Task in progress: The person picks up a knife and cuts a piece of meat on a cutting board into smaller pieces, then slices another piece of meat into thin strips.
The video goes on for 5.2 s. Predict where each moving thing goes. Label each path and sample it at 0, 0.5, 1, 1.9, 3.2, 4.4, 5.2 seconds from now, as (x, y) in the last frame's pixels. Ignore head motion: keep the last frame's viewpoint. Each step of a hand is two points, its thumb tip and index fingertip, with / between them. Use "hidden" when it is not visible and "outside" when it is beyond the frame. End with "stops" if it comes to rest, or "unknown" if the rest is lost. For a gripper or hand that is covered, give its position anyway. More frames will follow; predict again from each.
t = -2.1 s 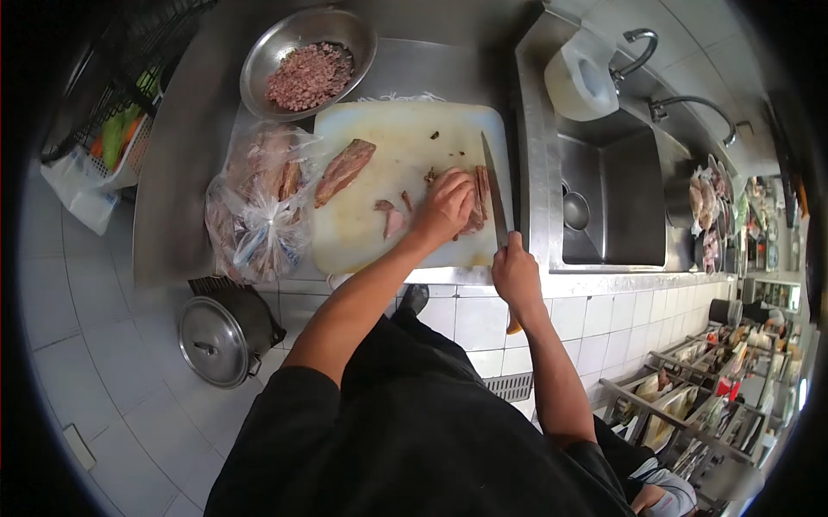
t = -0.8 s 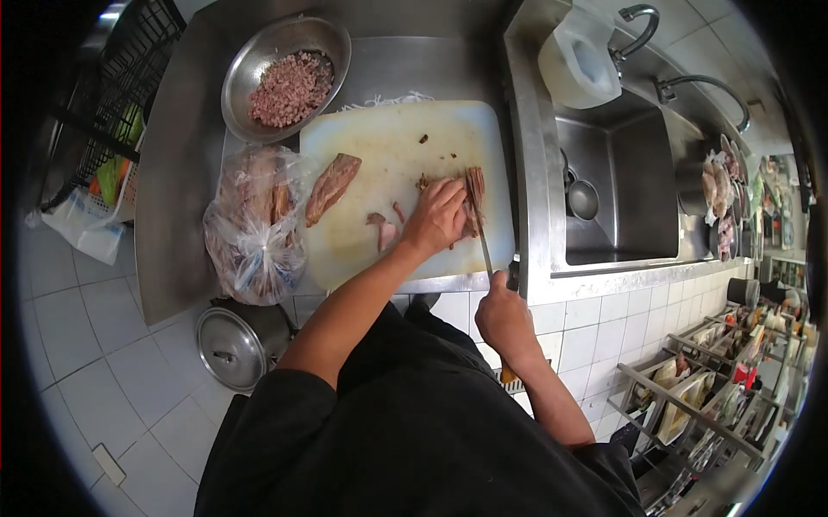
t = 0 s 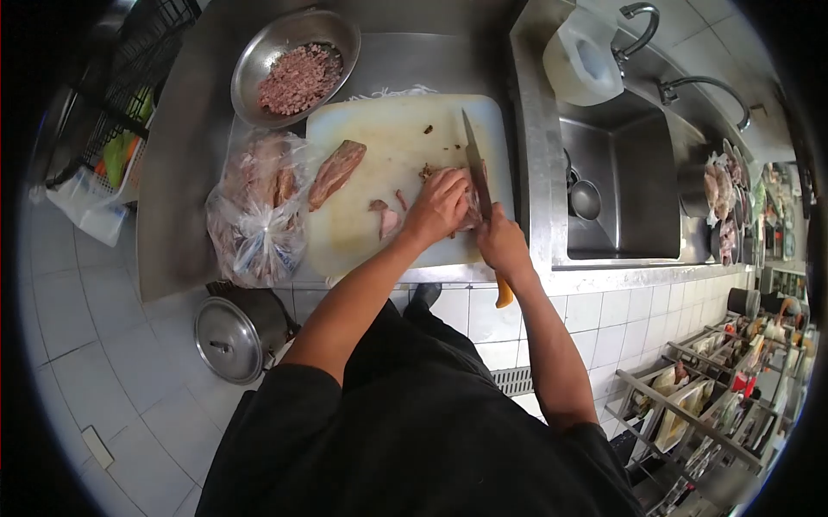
long knife with orange handle: (483, 196) (480, 210) (496, 253) (484, 244) (489, 262) (483, 211) (488, 256)
right hand: (486, 223)/(492, 213) (482, 235)/(490, 228) (500, 292)/(508, 280) (488, 277)/(495, 265) (493, 296)/(502, 284) (487, 238)/(494, 233) (491, 288)/(500, 274)

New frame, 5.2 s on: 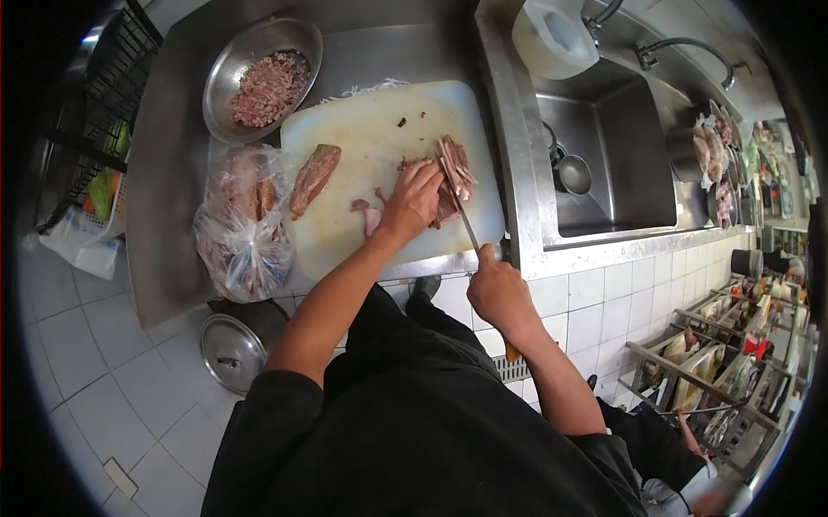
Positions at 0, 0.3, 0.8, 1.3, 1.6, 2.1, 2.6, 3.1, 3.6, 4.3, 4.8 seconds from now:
long knife with orange handle: (475, 244) (469, 237) (454, 185) (461, 204) (459, 209) (473, 241) (449, 188) (460, 219) (462, 223) (460, 211) (471, 243)
right hand: (481, 276)/(488, 261) (479, 270)/(483, 258) (457, 213)/(465, 191) (469, 228)/(475, 220) (468, 234)/(474, 224) (482, 275)/(487, 259) (458, 213)/(464, 201) (469, 246)/(475, 235) (472, 256)/(476, 242) (468, 235)/(476, 227) (484, 276)/(487, 260)

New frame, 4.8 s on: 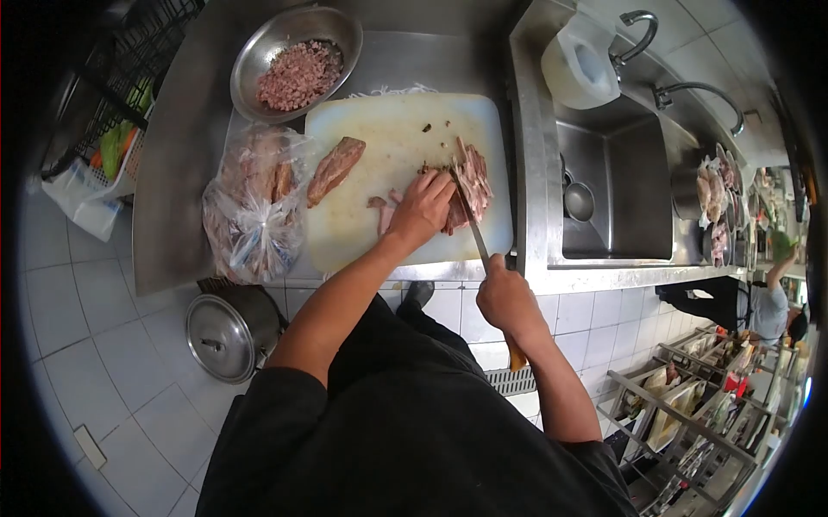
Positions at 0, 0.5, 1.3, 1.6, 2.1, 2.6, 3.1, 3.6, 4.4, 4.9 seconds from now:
long knife with orange handle: (483, 252) (466, 205) (482, 255) (479, 249) (465, 201) (482, 255) (477, 262) (467, 225) (477, 226) (482, 270)
right hand: (492, 285)/(496, 271) (472, 235)/(476, 221) (489, 284)/(495, 271) (484, 277)/(491, 269) (471, 225)/(477, 217) (485, 280)/(493, 274) (486, 296)/(491, 286) (471, 260)/(476, 242) (482, 254)/(487, 246) (491, 305)/(496, 294)

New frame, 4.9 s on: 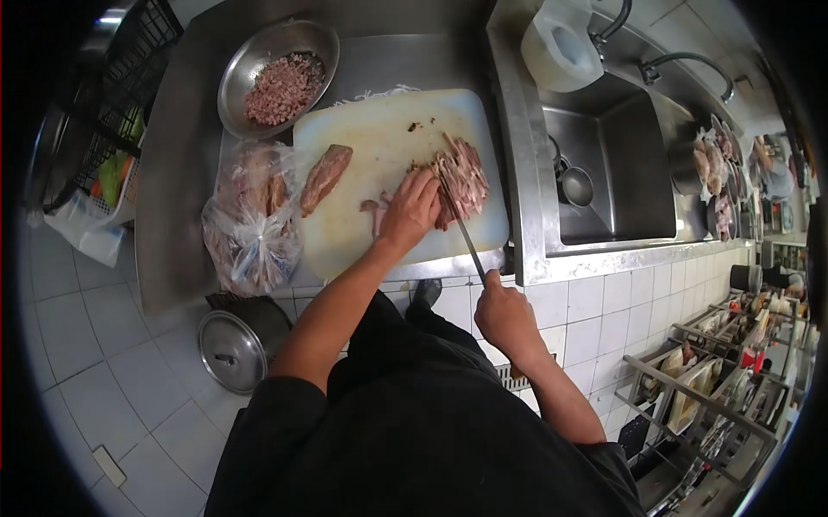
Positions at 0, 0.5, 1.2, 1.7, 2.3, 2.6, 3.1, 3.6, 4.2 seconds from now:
long knife with orange handle: (477, 264) (465, 235) (475, 254) (471, 251) (455, 205) (468, 234) (473, 259) (450, 204) (471, 247)
right hand: (489, 298)/(493, 287) (474, 260)/(477, 251) (485, 285)/(490, 274) (481, 281)/(484, 269) (466, 229)/(470, 219) (475, 259)/(482, 255) (484, 289)/(489, 280) (459, 232)/(463, 222) (478, 276)/(486, 268)

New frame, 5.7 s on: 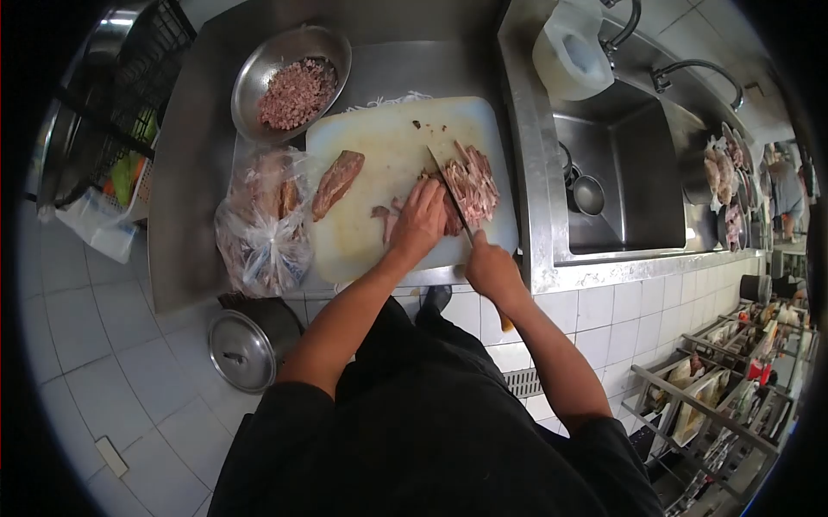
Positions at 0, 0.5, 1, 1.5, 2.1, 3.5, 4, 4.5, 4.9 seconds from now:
long knife with orange handle: (467, 230) (463, 220) (460, 219) (468, 246) (463, 229) (473, 257) (467, 243) (463, 218) (477, 269)
right hand: (478, 258)/(480, 245) (476, 243)/(477, 232) (468, 245)/(473, 236) (476, 278)/(481, 266) (473, 257)/(476, 248) (482, 286)/(487, 278) (476, 272)/(480, 258) (470, 241)/(478, 236) (483, 291)/(491, 288)

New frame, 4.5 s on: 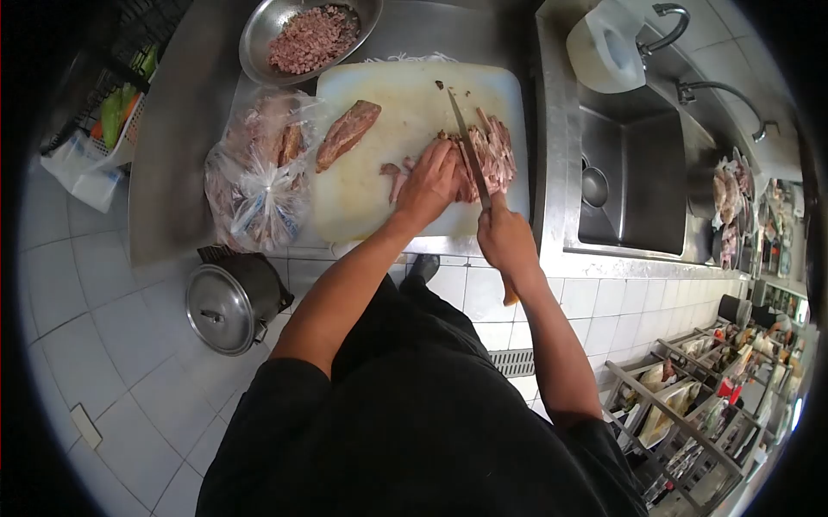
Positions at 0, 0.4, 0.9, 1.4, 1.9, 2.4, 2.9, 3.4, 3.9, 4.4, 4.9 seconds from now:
long knife with orange handle: (481, 187) (491, 242) (488, 242) (485, 223) (475, 201) (482, 210) (482, 222) (471, 195) (480, 202) (480, 227) (463, 186)
right hand: (486, 212)/(493, 208) (495, 266)/(503, 264) (494, 268)/(500, 264) (494, 253)/(497, 245) (484, 231)/(488, 220) (485, 232)/(494, 233) (491, 251)/(495, 246) (479, 228)/(482, 215) (484, 227)/(493, 227) (484, 252)/(493, 253) (468, 211)/(478, 198)

